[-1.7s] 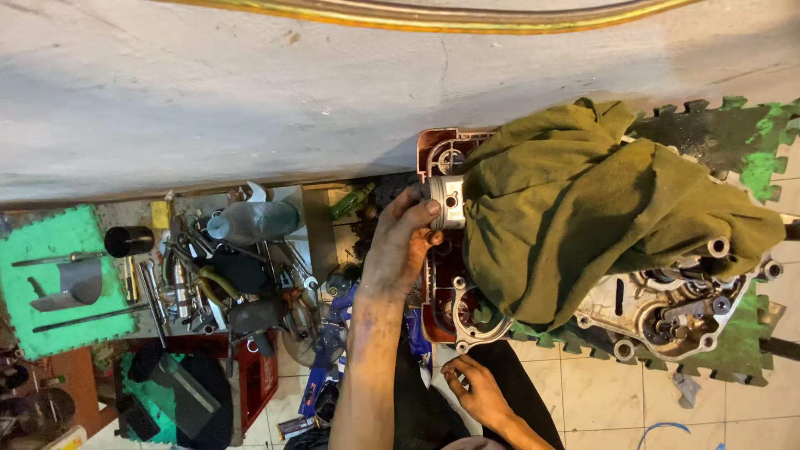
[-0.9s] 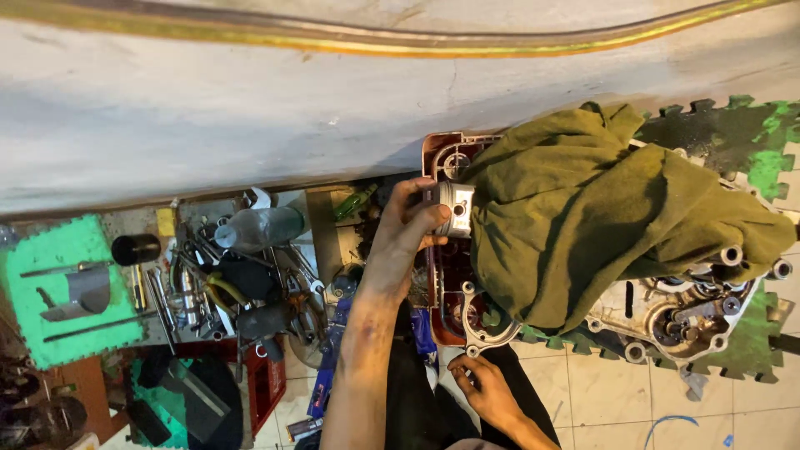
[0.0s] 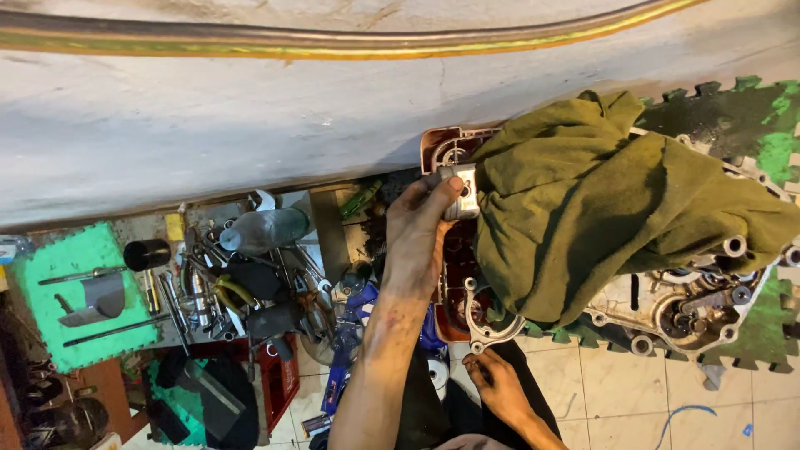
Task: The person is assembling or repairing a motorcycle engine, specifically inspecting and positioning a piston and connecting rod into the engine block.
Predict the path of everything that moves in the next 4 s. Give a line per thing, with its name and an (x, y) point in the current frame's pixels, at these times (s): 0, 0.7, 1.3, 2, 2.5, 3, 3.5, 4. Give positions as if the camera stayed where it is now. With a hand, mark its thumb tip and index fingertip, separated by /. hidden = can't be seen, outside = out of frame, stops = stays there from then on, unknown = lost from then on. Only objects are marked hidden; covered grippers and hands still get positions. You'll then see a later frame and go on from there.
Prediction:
silver piston: (459, 191) (455, 229) (455, 239) (455, 251) (464, 246) (469, 240) (464, 252) (528, 249)
left hand: (453, 185)/(449, 176) (454, 217)/(453, 211) (455, 230)/(456, 222) (458, 239)/(467, 234) (457, 237)/(461, 224) (458, 244)/(451, 224) (473, 244)/(461, 227) (542, 238)/(516, 221)
right hand: (469, 366)/(467, 363) (468, 358)/(468, 354) (468, 358)/(465, 351) (469, 352)/(467, 347) (467, 357)/(465, 353) (473, 352)/(469, 346) (476, 373)/(471, 369) (549, 377)/(545, 370)

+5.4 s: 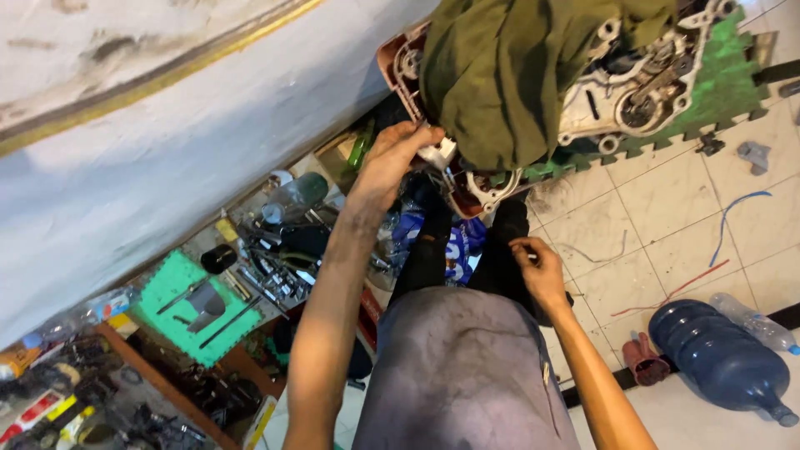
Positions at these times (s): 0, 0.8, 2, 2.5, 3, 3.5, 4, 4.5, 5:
silver piston: (436, 150) (379, 118) stops
left hand: (432, 133)/(433, 135) (374, 219)/(380, 216) (387, 228)/(388, 222) (337, 283)/(336, 279) (307, 288)/(306, 287) (336, 290)/(334, 290) (303, 296)/(297, 295) (282, 291)/(275, 287) (257, 263)/(260, 269)
right hand: (513, 249)/(511, 245) (484, 251)/(482, 248) (498, 261)/(493, 257) (501, 243)/(499, 241) (547, 235)/(544, 234) (483, 215)/(484, 212) (473, 213)/(475, 210) (455, 214)/(459, 210) (440, 220)/(445, 217)

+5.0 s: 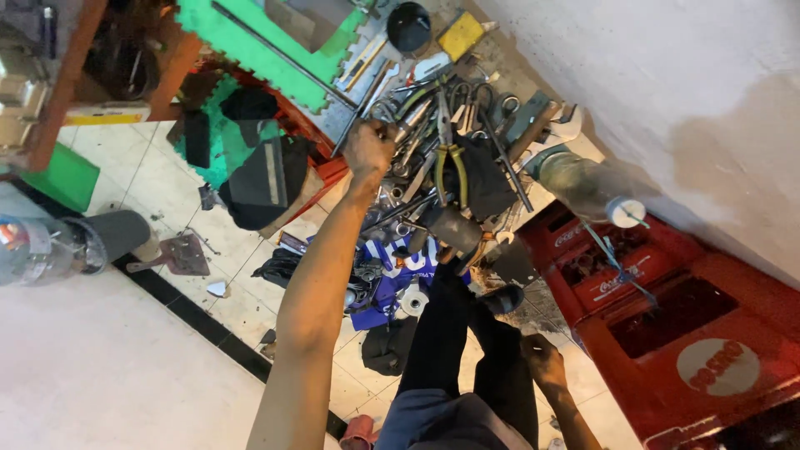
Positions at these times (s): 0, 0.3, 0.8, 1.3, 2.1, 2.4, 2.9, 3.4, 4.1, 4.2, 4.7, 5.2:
silver piston: outside outside outside outside outside outside outside outside outside outside (787, 449) (775, 441)
left hand: (393, 126)/(380, 126) (394, 125)/(373, 128) (375, 121)/(361, 128) (390, 177)/(385, 174) (646, 438)/(647, 429) outside outside outside outside outside outside outside
right hand: (523, 342)/(524, 341) (524, 341)/(523, 340) (521, 348)/(521, 347) (525, 335)/(521, 327) (616, 423)/(611, 406) (733, 427)/(726, 409) (709, 403)/(729, 378) (721, 424)/(741, 395) (699, 414)/(703, 377) (691, 411)/(695, 373) (689, 403)/(687, 373) (672, 394)/(674, 360)

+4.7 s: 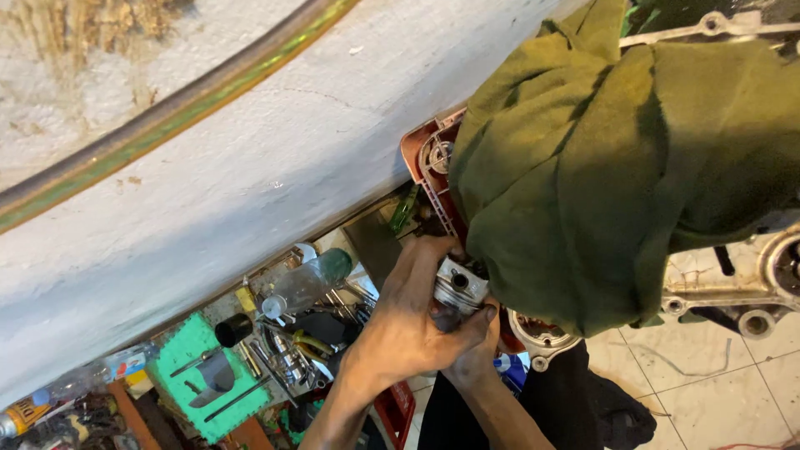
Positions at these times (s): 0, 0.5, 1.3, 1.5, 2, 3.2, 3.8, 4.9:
silver piston: (459, 286) (454, 289) (458, 299) (458, 299) (461, 294) (470, 298) (474, 294) (480, 292)
left hand: (481, 319)/(458, 248) (475, 325)/(459, 248) (483, 324)/(464, 262) (482, 325)/(462, 260) (489, 319)/(469, 254) (494, 315)/(480, 254) (498, 321)/(486, 253) (506, 312)/(492, 238)
right hand: (479, 286)/(452, 274) (487, 281)/(457, 263) (474, 290)/(450, 269) (478, 287)/(451, 268) (482, 288)/(455, 268) (493, 289)/(457, 272) (497, 278)/(471, 267) (499, 274)/(459, 258)

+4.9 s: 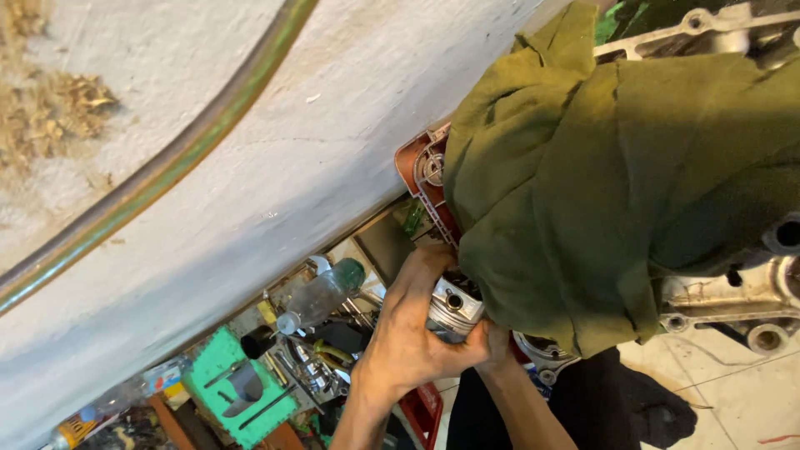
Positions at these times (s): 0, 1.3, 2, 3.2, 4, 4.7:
silver piston: (454, 309) (450, 316) (456, 313) (457, 316) (473, 320) (474, 322)
left hand: (476, 327)/(453, 257) (491, 304)/(452, 268) (492, 316)/(466, 253) (498, 319)/(460, 267) (504, 331)/(469, 271) (503, 343)/(464, 273)
right hand: (495, 290)/(457, 275) (488, 279)/(454, 273) (473, 274)/(447, 270) (479, 283)/(460, 278) (503, 291)/(477, 278) (506, 289)/(479, 279)

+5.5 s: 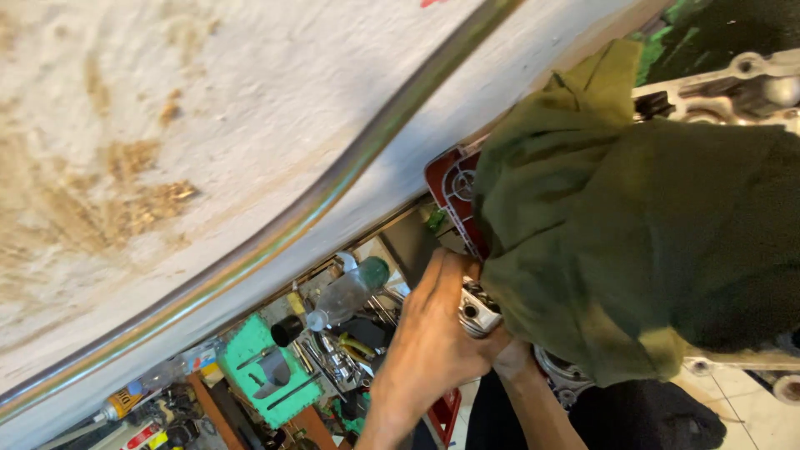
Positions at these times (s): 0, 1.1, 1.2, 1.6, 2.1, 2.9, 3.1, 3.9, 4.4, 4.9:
yellow-handled needle-nose pliers: (349, 341) (349, 341) (349, 341) (349, 341) (349, 341) (349, 341) (349, 341) (349, 341) (325, 318) (336, 337)
small metal wrench: hidden hidden hidden hidden hidden hidden hidden (394, 355) (332, 365) (346, 362)
left hand: (509, 335)/(477, 258) (509, 321)/(482, 257) (511, 315)/(485, 262) (513, 319)/(495, 261) (513, 327)/(489, 271) (511, 319)/(483, 273) (515, 337)/(486, 277) (391, 357)/(392, 349) (322, 372)/(326, 370) (334, 353)/(343, 353)
right hand: (499, 288)/(474, 274) (501, 283)/(471, 270) (504, 281)/(474, 267) (510, 290)/(469, 272) (515, 276)/(484, 260) (508, 277)/(486, 261) (499, 306)/(475, 287) (399, 361)/(385, 351) (343, 351)/(343, 332) (334, 366)/(348, 360)

